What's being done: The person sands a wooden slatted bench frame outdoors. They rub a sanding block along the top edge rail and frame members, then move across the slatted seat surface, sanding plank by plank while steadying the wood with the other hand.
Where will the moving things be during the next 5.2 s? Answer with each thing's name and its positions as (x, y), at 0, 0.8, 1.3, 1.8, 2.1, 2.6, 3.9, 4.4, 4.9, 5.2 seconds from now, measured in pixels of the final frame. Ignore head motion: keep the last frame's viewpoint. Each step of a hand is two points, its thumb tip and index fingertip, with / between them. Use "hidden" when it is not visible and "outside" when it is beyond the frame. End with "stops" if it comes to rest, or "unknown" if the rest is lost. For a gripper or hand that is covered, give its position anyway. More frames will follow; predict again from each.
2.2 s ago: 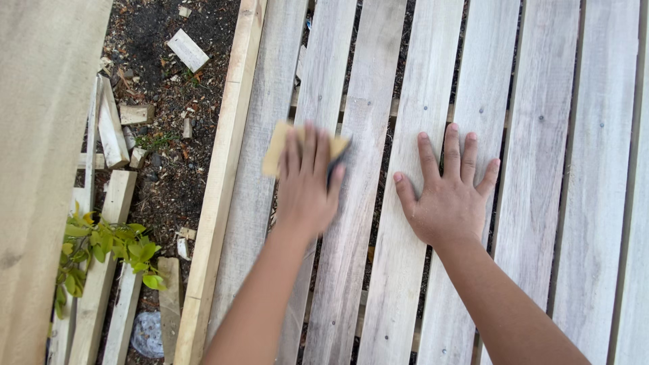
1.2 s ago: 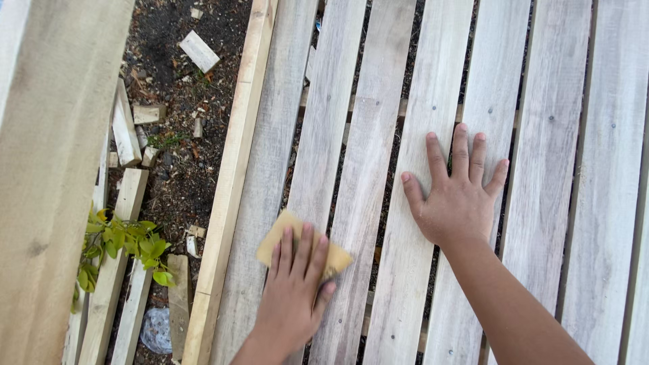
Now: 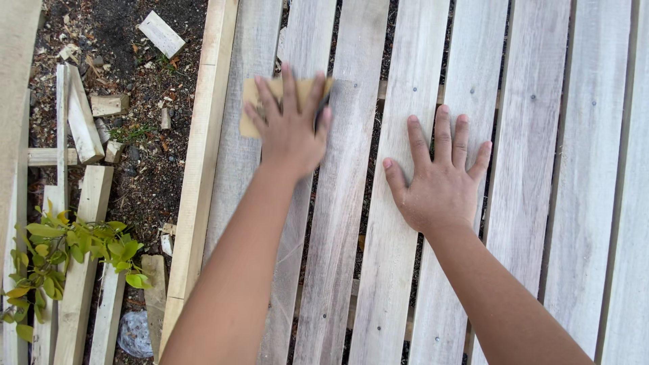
tan sandpaper sheet: (285, 107) (274, 126) (265, 244) (279, 169) (274, 263) (271, 189) (278, 162) (273, 284) (279, 149) (254, 272)
left hand: (331, 106)/(324, 69) (323, 93)/(293, 60) (328, 222)/(300, 178) (325, 126)/(301, 91) (326, 228)/(303, 188) (317, 153)/(295, 115) (326, 123)/(303, 88) (327, 256)/(309, 212) (330, 115)/(304, 78) (302, 247)/(282, 204)
right hand: (388, 161)/(414, 117) (389, 164)/(416, 120) (391, 161)/(417, 118) (392, 162)/(419, 118) (394, 159)/(420, 116) (393, 162)/(420, 118) (391, 165)/(433, 122) (389, 189)/(427, 146) stops

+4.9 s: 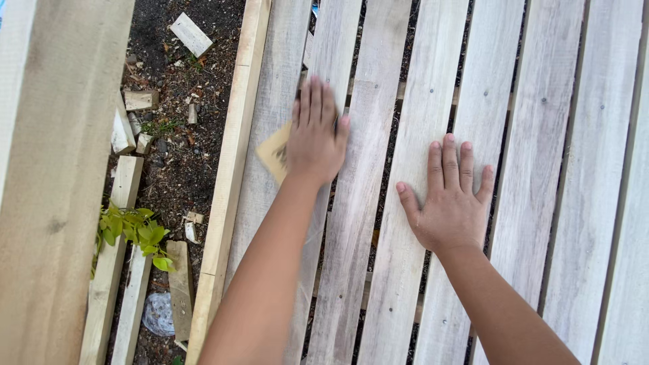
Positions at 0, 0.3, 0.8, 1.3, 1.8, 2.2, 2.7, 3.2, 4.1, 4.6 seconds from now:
tan sandpaper sheet: (298, 145) (273, 258) (293, 133) (297, 165) (284, 268) (293, 139) (287, 250) (297, 149) (298, 188) (315, 131)
left hand: (347, 114)/(324, 78) (318, 237)/(300, 197) (345, 99)/(322, 62) (347, 142)/(330, 104) (335, 250)/(319, 208) (345, 117)/(331, 80) (341, 253)/(331, 206) (345, 119)/(330, 80) (352, 163)/(344, 123) (368, 104)/(356, 65)

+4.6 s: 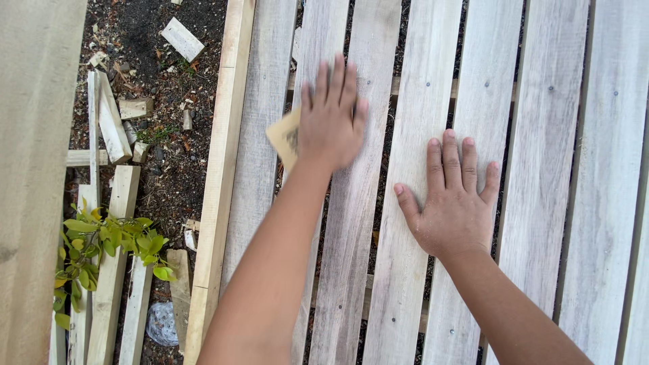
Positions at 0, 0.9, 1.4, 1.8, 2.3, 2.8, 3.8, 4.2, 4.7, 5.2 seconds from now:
tan sandpaper sheet: (311, 132) (288, 121) (278, 239) (295, 119) (300, 193) (313, 201) (325, 241) (342, 108) (335, 138) (336, 129)
left hand: (365, 101)/(351, 61) (336, 80)/(314, 45) (329, 219)/(313, 179) (350, 78)/(328, 41) (353, 170)/(336, 129) (372, 188)/(356, 142) (377, 237)/(373, 196) (395, 85)/(382, 42) (384, 129)/(378, 95) (388, 118)/(379, 84)
right hand: (400, 186)/(436, 140) (401, 188)/(438, 142) (401, 184)/(438, 139) (403, 185)/(440, 141) (399, 189)/(435, 144) (396, 188)/(432, 144) (395, 187)/(426, 143) stops

